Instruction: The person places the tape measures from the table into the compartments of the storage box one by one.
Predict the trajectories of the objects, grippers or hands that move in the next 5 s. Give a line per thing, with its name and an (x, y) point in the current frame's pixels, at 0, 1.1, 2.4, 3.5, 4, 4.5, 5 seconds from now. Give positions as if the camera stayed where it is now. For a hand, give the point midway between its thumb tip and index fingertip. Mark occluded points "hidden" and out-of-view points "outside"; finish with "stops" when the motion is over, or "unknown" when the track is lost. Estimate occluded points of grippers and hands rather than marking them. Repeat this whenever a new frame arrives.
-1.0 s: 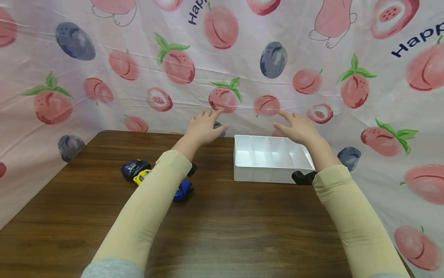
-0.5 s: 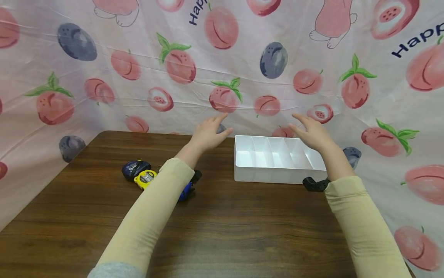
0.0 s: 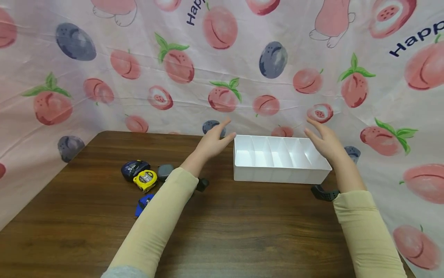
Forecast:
white compartment storage box: (280, 159) (280, 159) (278, 159) (277, 166) (276, 170) (274, 173) (271, 176)
left hand: (226, 126) (225, 137) (227, 146) (224, 155) (222, 158) (219, 161) (215, 164)
right hand: (297, 124) (314, 146) (312, 154) (311, 163) (312, 166) (311, 169) (309, 172)

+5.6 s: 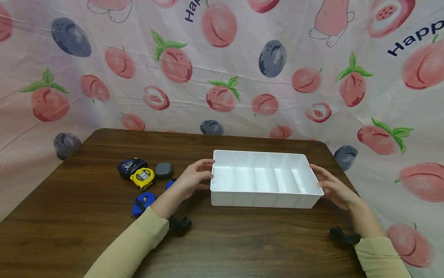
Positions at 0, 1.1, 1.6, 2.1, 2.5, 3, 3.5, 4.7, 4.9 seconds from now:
white compartment storage box: (264, 178) (254, 181) stops
left hand: (207, 168) (196, 171) (196, 171) (195, 172) (191, 171) (179, 167) (167, 159) (130, 154) (127, 155)
right hand: (304, 173) (294, 174) stops

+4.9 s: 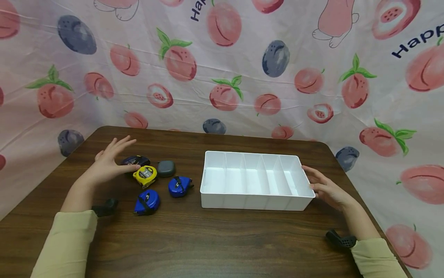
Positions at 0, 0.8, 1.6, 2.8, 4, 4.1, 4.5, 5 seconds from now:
dark navy tape measure: (135, 163) (135, 163) (135, 163) (134, 164) (130, 163) (130, 161) (129, 156) (129, 150)
left hand: (131, 153) (121, 156) (121, 161) (126, 163) (123, 161) (123, 160) (122, 155) (121, 148)

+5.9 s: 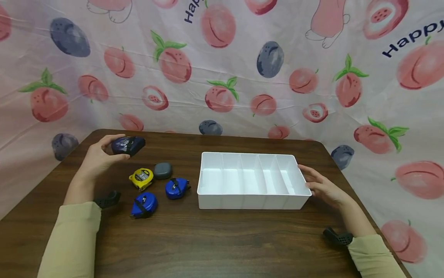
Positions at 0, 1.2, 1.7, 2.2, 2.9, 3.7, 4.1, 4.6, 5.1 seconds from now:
dark navy tape measure: (128, 146) (136, 143) (142, 143) (150, 144) (163, 145) (173, 148) (181, 151) (192, 157) (198, 163)
left hand: (121, 144) (129, 141) (136, 140) (143, 142) (156, 144) (167, 146) (173, 150) (184, 156) (191, 161)

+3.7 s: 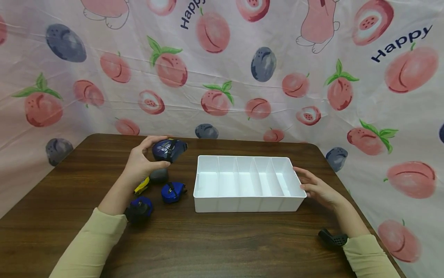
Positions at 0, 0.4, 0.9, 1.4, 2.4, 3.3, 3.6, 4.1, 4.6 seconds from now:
dark navy tape measure: (169, 151) (177, 153) (188, 159) (194, 165) (200, 173) (203, 178) (204, 179) stops
left hand: (163, 149) (169, 152) (180, 158) (186, 163) (194, 172) (198, 178) (199, 179) stops

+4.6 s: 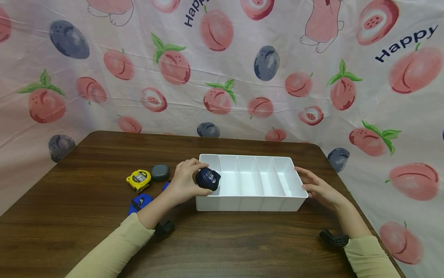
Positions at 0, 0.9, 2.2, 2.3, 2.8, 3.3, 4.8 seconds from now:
left hand: (203, 179) (204, 183) (202, 176) (201, 176) (198, 171) (191, 168) (164, 166)

